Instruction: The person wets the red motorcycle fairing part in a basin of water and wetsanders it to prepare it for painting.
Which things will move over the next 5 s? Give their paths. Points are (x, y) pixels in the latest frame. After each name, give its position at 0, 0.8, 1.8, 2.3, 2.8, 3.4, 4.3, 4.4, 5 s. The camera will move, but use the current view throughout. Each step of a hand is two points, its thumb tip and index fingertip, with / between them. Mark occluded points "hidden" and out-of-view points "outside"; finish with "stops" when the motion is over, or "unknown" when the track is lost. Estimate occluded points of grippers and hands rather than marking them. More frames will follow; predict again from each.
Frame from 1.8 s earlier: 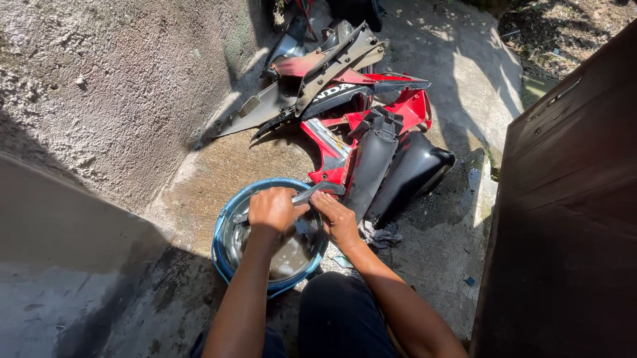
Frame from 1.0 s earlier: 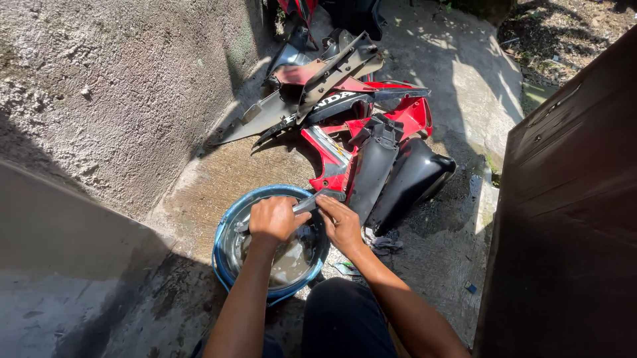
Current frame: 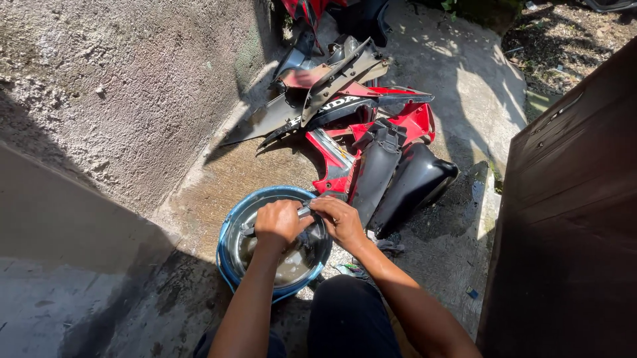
small piece of sandpaper: (313, 205) (329, 197) (334, 195) (325, 199) (321, 201) (340, 229) (353, 216) (349, 204) (344, 192)
right hand: (316, 210)/(309, 207) (334, 204)/(327, 196) (337, 201)/(332, 193) (331, 203)/(322, 197) (323, 206)/(318, 202) (336, 238)/(337, 227) (351, 220)/(351, 217) (348, 209)/(348, 204) (341, 196)/(348, 191)

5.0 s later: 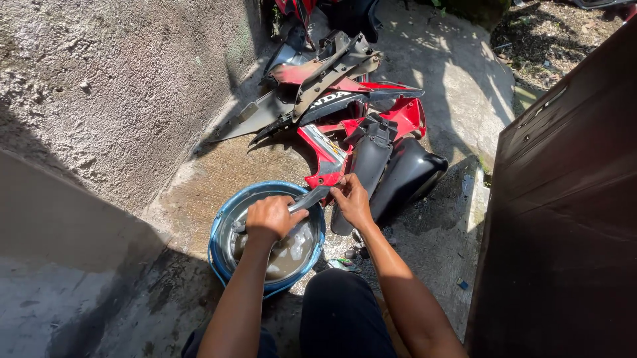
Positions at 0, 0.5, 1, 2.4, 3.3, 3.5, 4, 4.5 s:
small piece of sandpaper: (336, 186) (315, 196) (325, 191) (325, 194) (323, 189) (317, 191) (310, 197) (327, 193)
right hand: (333, 191)/(341, 185) (319, 201)/(312, 192) (329, 194)/(322, 188) (328, 200)/(322, 192) (324, 196)/(319, 188) (321, 197)/(314, 190) (312, 202)/(306, 196) (329, 195)/(324, 189)

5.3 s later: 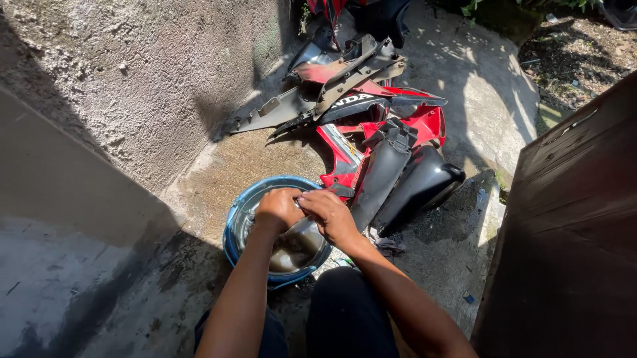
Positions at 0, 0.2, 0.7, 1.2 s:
small piece of sandpaper: (302, 200) (319, 192) (315, 197) (321, 196)
left hand: (305, 201)/(304, 201) (308, 204)/(303, 202) (305, 206)/(302, 204) (298, 207)/(291, 205)
right hand: (306, 209)/(298, 202) (322, 197)/(315, 190) (321, 203)/(311, 196) (323, 198)/(319, 192)

